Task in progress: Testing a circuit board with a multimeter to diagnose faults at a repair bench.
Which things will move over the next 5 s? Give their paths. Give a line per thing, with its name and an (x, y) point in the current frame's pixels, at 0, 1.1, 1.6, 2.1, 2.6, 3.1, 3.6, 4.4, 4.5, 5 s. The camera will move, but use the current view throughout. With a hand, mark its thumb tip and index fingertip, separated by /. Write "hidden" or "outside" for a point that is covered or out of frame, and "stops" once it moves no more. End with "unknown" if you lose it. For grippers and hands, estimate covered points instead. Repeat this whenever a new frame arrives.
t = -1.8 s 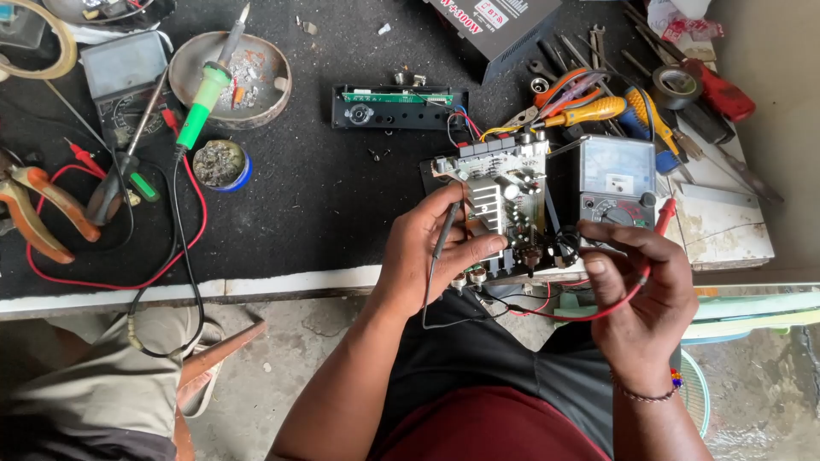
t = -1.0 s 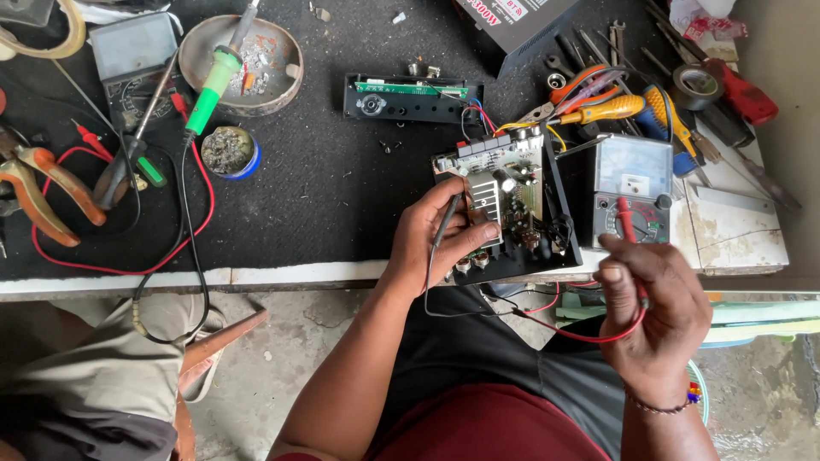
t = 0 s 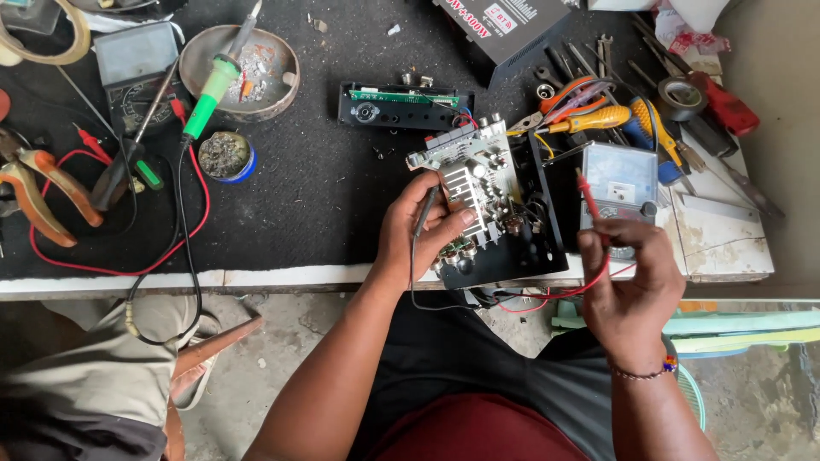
red multimeter probe: (589, 201) (555, 210) (555, 210) (555, 210) (557, 212) (636, 205) (564, 291) (597, 292) (601, 292) (544, 285)
left hand: (470, 218)/(461, 182) (473, 210)/(457, 175) (473, 211)/(457, 177) (469, 214)/(465, 186) (467, 213)/(464, 178) (467, 214)/(465, 178) (469, 227)/(464, 196) (464, 233)/(461, 193) (464, 234)/(462, 194) (466, 237)/(460, 201)
right hand: (592, 235)/(601, 231) (689, 339)/(692, 301) unknown

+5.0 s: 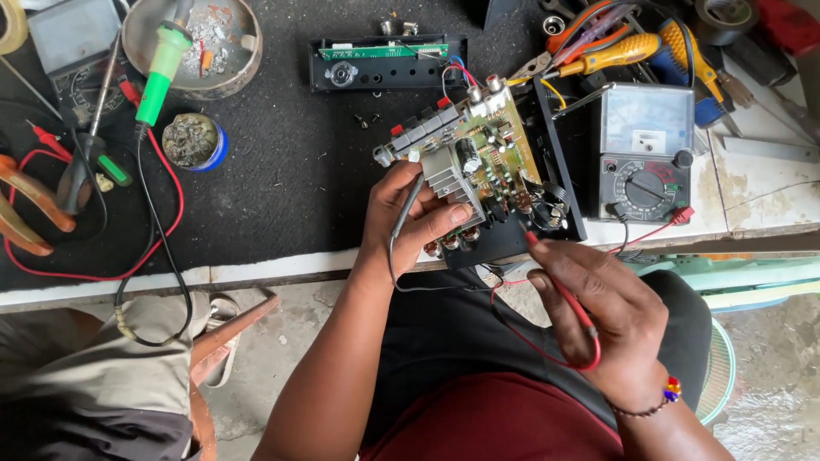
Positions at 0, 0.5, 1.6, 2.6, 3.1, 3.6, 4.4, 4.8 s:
red multimeter probe: (553, 273) (541, 252) (537, 253) (536, 253) (532, 250) (529, 247) (611, 228) (566, 244)
left hand: (463, 215)/(455, 172) (466, 218)/(457, 175) (460, 208)/(449, 169) (458, 207)/(447, 168) (461, 209)/(452, 165) (461, 210)/(452, 168) (448, 207)/(444, 156) (448, 212)/(449, 162)
right hand: (538, 278)/(538, 252) (535, 260)/(532, 226) (531, 261)/(532, 229) (528, 261)/(526, 227) (527, 260)/(524, 231) (525, 257)/(523, 226) (547, 243)/(590, 187) (509, 253)/(516, 223)

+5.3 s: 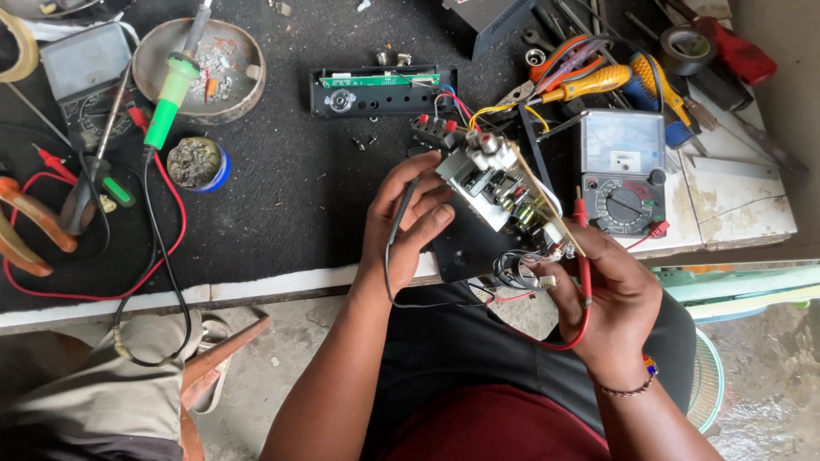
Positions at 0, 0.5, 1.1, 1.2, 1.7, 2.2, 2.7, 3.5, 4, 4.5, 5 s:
green amplifier circuit board with heatsink: (502, 192) (480, 198) (467, 213) (463, 211) (459, 221) (467, 214) (492, 190) (497, 199) (497, 192) (479, 202) (484, 258)
red multimeter probe: (582, 237) (574, 238) (558, 258) (563, 254) (552, 267) (581, 229) (609, 192) (609, 202) (622, 211) (593, 235) (547, 344)
black multimeter probe: (402, 209) (379, 207) (368, 208) (366, 206) (351, 232) (356, 235) (360, 238) (361, 235) (363, 236) (383, 215) (359, 241)
left hand: (448, 211)/(437, 161) (400, 208)/(403, 155) (385, 211)/(387, 171) (381, 208)/(385, 168) (373, 202)/(385, 168) (370, 186)/(403, 185) (396, 189)/(399, 211) (406, 192)/(413, 209) (408, 189)/(411, 201) (426, 183)/(435, 169) (394, 199)/(432, 180)
right hand: (533, 260)/(554, 227) (528, 257)/(536, 234) (515, 265)/(510, 259) (510, 271)/(515, 255) (506, 290)/(505, 274) (514, 267)/(543, 230) (564, 212)/(589, 168) (570, 196)/(588, 153) (577, 202)/(596, 159) (546, 258)/(549, 248) (523, 359)/(499, 344)

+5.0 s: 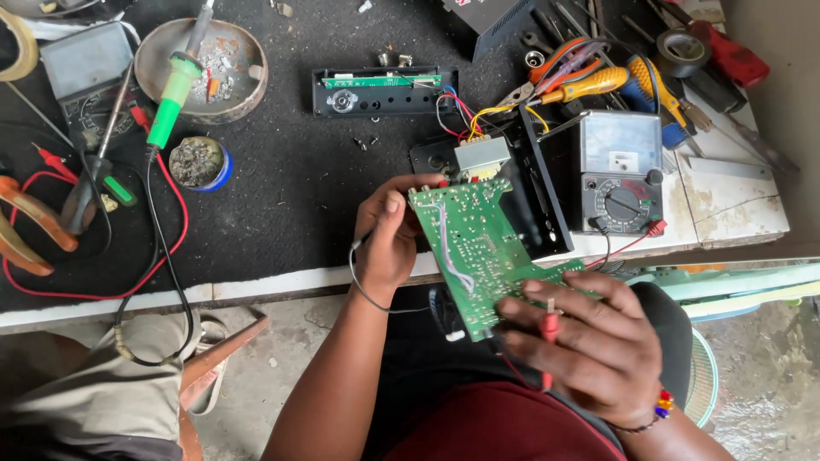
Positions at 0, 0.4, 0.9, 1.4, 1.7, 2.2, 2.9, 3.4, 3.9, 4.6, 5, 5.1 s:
green amplifier circuit board with heatsink: (487, 256) (485, 217) (484, 209) (482, 213) (482, 213) (482, 213) (479, 211) (487, 218) (506, 210) (527, 217) (530, 214) (530, 207)
red multimeter probe: (550, 339) (519, 290) (516, 276) (574, 257) (579, 253) (657, 257) (607, 222) (624, 223) (636, 213) (653, 222) (637, 202) (635, 190)
black multimeter probe: (363, 239) (394, 218) (403, 214) (394, 215) (374, 229) (392, 267) (377, 248) (375, 253) (377, 240) (386, 250) (391, 255) (391, 255)
left hand: (397, 198)/(434, 180) (435, 192)/(431, 152) (422, 177)/(417, 145) (414, 185)/(405, 153) (388, 192)/(380, 159) (432, 246)/(421, 230) (413, 233)/(427, 224) (402, 248)/(432, 241) (398, 229)/(429, 224) (411, 226)/(447, 224) (420, 233)/(447, 239) (420, 231)/(446, 238)
right hand: (526, 354)/(503, 340) (496, 292)/(488, 293) (498, 281)/(488, 275) (545, 285)/(539, 257) (540, 271)/(544, 250) (634, 273)/(643, 250) (553, 261)/(582, 220) (564, 269)/(596, 222) (584, 246)/(610, 203) (603, 242)/(617, 201) (598, 222)/(602, 187) (603, 206)/(601, 178)

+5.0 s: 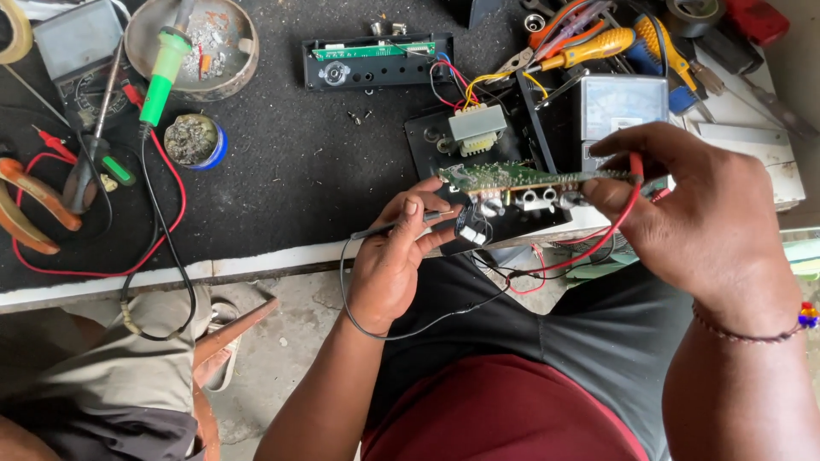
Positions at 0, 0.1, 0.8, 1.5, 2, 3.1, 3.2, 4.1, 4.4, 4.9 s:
green amplifier circuit board with heatsink: (525, 182) (526, 176) (519, 192) (517, 212) (514, 215) (488, 176) stops
red multimeter probe: (637, 166) (635, 154) (635, 192) (630, 202) (630, 199) (622, 192) (617, 194) (613, 196) (616, 197) (624, 197)
black multimeter probe: (384, 228) (384, 228) (409, 270) (438, 271) (436, 275) (437, 280) (438, 277) (434, 270) (432, 269) (424, 270)
left hand: (413, 204)/(442, 211) (413, 203)/(441, 209) (439, 218)/(467, 194) (484, 262)/(490, 232) (482, 269)/(493, 238) (460, 242)/(479, 236) (455, 238)/(475, 235) (462, 239)/(471, 213) (464, 241)/(468, 216) (465, 246)/(462, 216)
right hand: (596, 188)/(601, 152) (601, 172)/(600, 143) (601, 210)/(604, 176) (593, 238)/(597, 199) (587, 243)/(595, 203) (555, 236)/(591, 206) (551, 234)/(583, 205) (549, 233)/(576, 195) (550, 235)/(577, 194) (555, 235)/(584, 197)

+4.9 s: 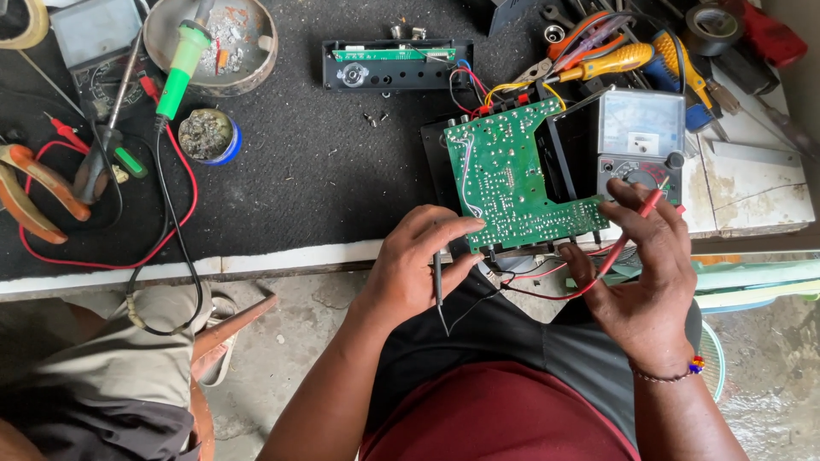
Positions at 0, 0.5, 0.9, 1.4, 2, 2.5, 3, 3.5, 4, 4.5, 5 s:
red multimeter probe: (643, 213) (639, 216) (647, 237) (554, 305) (557, 303) (574, 266) (545, 267) (538, 265) stops
black multimeter probe: (437, 275) (433, 274) (391, 262) (470, 352) (478, 332) (437, 241) (443, 240) stops
left hand: (479, 253)/(479, 223) (478, 260)/(475, 224) (418, 222)/(430, 211) (514, 350)/(478, 257) (511, 336)/(519, 311) (457, 245)/(471, 235) (464, 241)/(476, 228) stops
right hand: (571, 246)/(603, 210) (568, 248)/(598, 216) (624, 261)/(623, 225) (520, 356)/(512, 319) (522, 332)/(525, 315) (567, 278)/(561, 243) (542, 279)/(536, 267) (535, 277)/(533, 266) stops

